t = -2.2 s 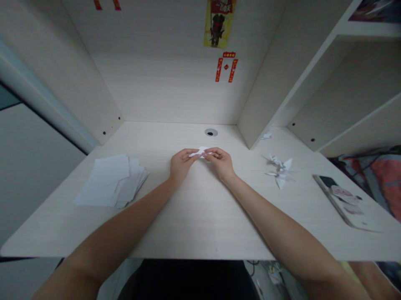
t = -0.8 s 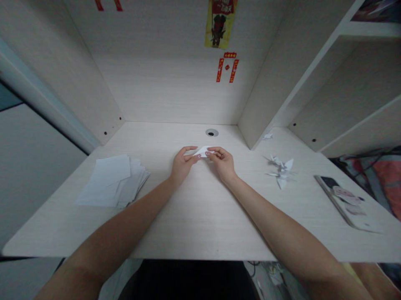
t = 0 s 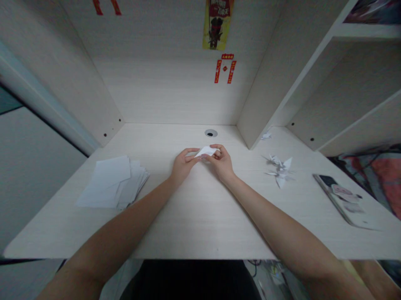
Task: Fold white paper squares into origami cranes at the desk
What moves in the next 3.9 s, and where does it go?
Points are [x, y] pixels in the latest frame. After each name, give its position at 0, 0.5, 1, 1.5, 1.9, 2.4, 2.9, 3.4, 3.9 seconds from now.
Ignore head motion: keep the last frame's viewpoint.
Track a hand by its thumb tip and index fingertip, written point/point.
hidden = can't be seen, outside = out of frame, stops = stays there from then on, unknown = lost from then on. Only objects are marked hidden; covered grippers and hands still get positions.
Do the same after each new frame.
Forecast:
partly folded white origami paper: [206, 151] [204, 151] [206, 151] [210, 151] [205, 157] [200, 154] [199, 153] stops
right hand: [204, 156]/[211, 149] [207, 153]/[210, 149] [209, 153]/[211, 146] [215, 150]/[216, 143] [207, 154]/[206, 145] [200, 160]/[201, 154] stops

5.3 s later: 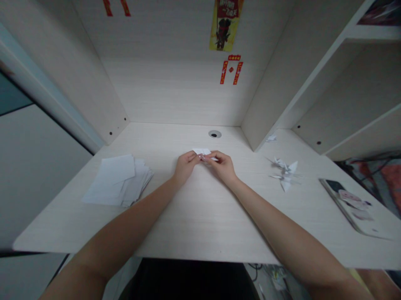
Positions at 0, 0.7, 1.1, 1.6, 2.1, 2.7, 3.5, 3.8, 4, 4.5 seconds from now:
left hand: [204, 155]/[205, 155] [205, 157]/[204, 157] [205, 158]/[204, 153] [205, 157]/[202, 154] [203, 155]/[200, 153] [202, 154]/[196, 158] [202, 154]/[196, 158] [201, 153]/[199, 154] stops
right hand: [204, 159]/[205, 158] [205, 158]/[205, 159] [205, 158]/[207, 158] [206, 157]/[204, 157] [205, 158]/[206, 158] [206, 158]/[207, 159] [205, 159]/[209, 162] [211, 152]/[207, 159] [207, 156]/[205, 161] [206, 157]/[204, 160]

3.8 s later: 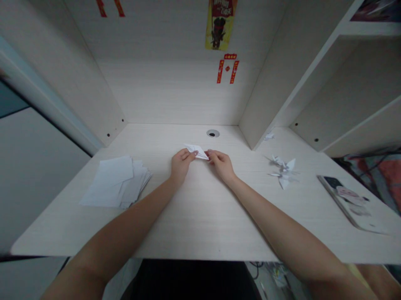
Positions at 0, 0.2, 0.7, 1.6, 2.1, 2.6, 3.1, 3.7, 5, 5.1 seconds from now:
right hand: [209, 151]/[205, 158] [205, 156]/[203, 161] stops

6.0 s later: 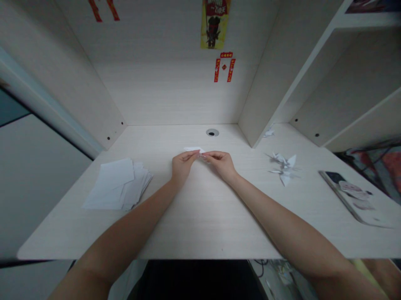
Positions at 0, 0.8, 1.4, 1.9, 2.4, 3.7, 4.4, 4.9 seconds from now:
left hand: [200, 155]/[200, 151] [200, 155]/[200, 151] [200, 155]/[189, 140] [200, 154]/[191, 143] [198, 153]/[189, 142] [199, 154]/[192, 143] [199, 154]/[190, 143] [202, 156]/[195, 145]

